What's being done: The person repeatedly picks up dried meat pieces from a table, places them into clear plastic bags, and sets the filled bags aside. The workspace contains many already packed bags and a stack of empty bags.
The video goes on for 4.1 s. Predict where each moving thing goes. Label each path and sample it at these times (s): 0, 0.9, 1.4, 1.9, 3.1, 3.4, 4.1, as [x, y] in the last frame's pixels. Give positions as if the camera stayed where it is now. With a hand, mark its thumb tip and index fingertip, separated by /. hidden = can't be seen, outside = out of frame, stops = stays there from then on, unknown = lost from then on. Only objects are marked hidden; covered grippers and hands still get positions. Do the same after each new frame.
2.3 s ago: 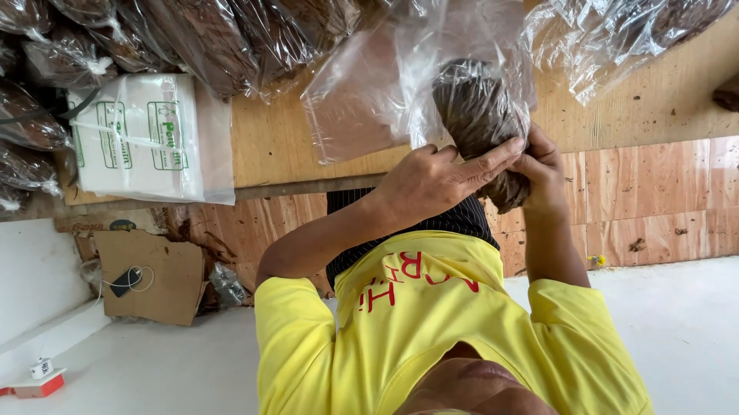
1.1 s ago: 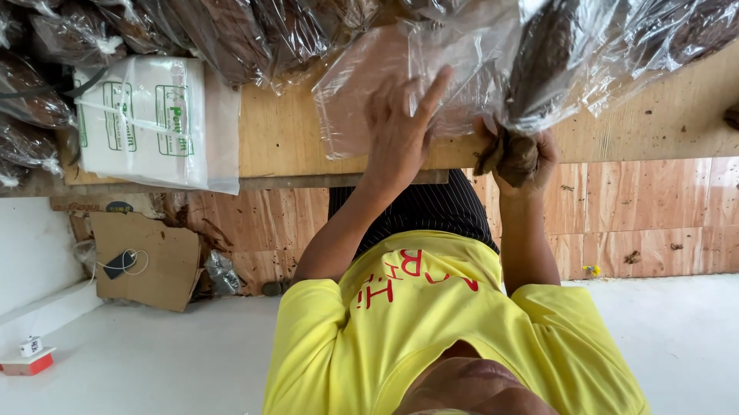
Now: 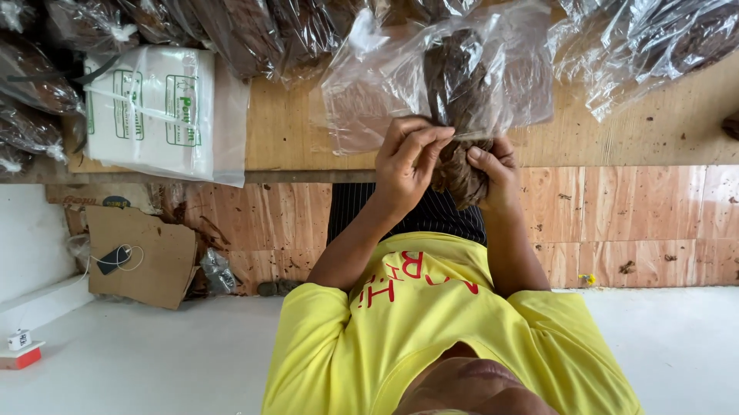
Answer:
dark brown dried roll: [458, 113] [470, 95] [443, 94] [474, 94] [475, 96] [458, 108] [467, 107]
clear plastic bag: [462, 69] [465, 75] [443, 65] [475, 78] [484, 111] [472, 119] [476, 113]
left hand: [448, 140]/[450, 126] [469, 169]/[469, 165] [484, 176]/[488, 175] [501, 203]/[501, 203] [412, 89]/[366, 57] [456, 83]/[421, 24] [445, 100]/[386, 39]
right hand: [472, 148]/[478, 121] [456, 141]/[467, 134] [470, 136]/[481, 131] [481, 122]/[502, 98] [481, 138]/[501, 108] [465, 152]/[472, 131] [472, 141]/[479, 112]

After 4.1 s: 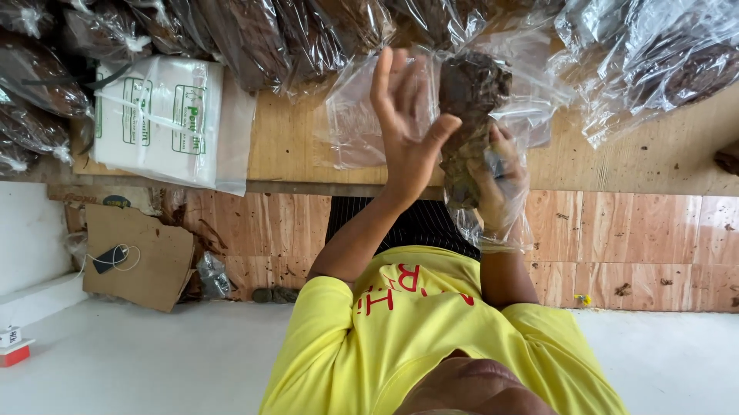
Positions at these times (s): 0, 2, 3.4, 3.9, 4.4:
dark brown dried roll: [470, 127] [440, 75] [445, 60] [453, 107] [543, 143]
clear plastic bag: [479, 133] [458, 84] [452, 56] [456, 104] [545, 141]
left hand: [449, 120]/[394, 59] [468, 93]/[471, 80] [485, 74]/[473, 54] [429, 38]/[428, 31] [472, 107]/[466, 98]
right hand: [474, 159]/[482, 132] [491, 130]/[514, 98] [489, 146]/[498, 99] [512, 177]/[504, 142] [627, 177]/[624, 152]

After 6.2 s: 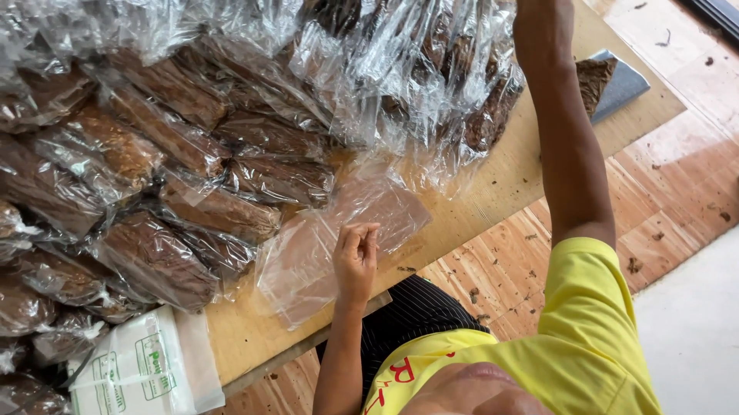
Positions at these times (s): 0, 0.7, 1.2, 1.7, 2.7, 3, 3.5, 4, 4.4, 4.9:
left hand: [374, 232]/[377, 226] [380, 237]/[383, 229] [385, 239]/[386, 233] [389, 239]/[391, 234] [366, 240]/[355, 226] [366, 250]/[334, 224] [362, 247]/[338, 225] [362, 249]/[339, 226] [362, 250]/[340, 226] [369, 254]/[349, 228]
right hand: outside [519, 10]/outside outside outside [375, 195]/[363, 184] [400, 257]/[394, 226] [395, 238]/[400, 212] [395, 218]/[400, 214] [379, 221]/[396, 194] [390, 204]/[399, 189]

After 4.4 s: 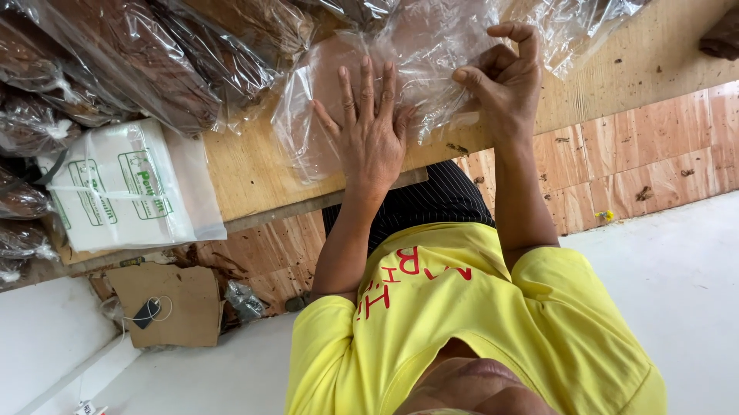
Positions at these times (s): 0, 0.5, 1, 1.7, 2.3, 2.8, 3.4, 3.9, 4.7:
olive-brown dried roll: [723, 36] [723, 36] [723, 36] [723, 36] [723, 36] outside [540, 101] [493, 111] [470, 124]
clear plastic bag: [410, 75] [415, 72] [397, 86] [425, 74] [425, 94] [414, 64] [464, 41] [456, 65] [451, 74]
left hand: [414, 106]/[392, 64] [420, 114]/[403, 71] [468, 129]/[445, 101] [422, 115]/[435, 118] [431, 115]/[457, 82] [445, 115]/[472, 114] [447, 92]/[492, 42] [454, 107]/[536, 89] [483, 159]/[540, 146]
right hand: [452, 71]/[492, 33] [476, 47]/[500, 26] [456, 102]/[503, 64] [511, 86]/[520, 101] outside outside [549, 138]/[572, 109] [515, 152]/[524, 105] [483, 145]/[477, 136]

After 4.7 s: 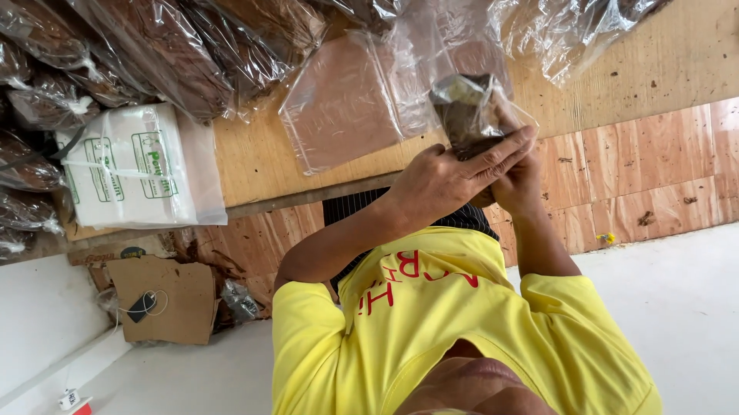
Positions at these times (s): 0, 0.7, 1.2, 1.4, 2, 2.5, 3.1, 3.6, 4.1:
olive-brown dried roll: [469, 127] [461, 118] [443, 127] [444, 127] [453, 109] [435, 113] [427, 116] [434, 103] [428, 104]
clear plastic bag: [450, 75] [428, 84] [434, 101] [455, 112] [470, 115] [457, 116] [451, 106] [447, 104] [445, 108]
left hand: [478, 156]/[531, 143] [475, 173]/[524, 156] [455, 185]/[529, 162] [458, 195]/[529, 175] [484, 242]/[531, 237] [423, 59]/[407, 24] [380, 56]/[343, 15] [375, 84]/[367, 76] [417, 95]/[418, 94]
right hand: [479, 144]/[473, 136] [487, 124]/[488, 127] [482, 119]/[490, 107] [494, 133]/[502, 117] [468, 106]/[484, 67] [441, 120]/[447, 73] [437, 125]/[432, 82] [442, 115]/[450, 69] [436, 116]/[439, 73]

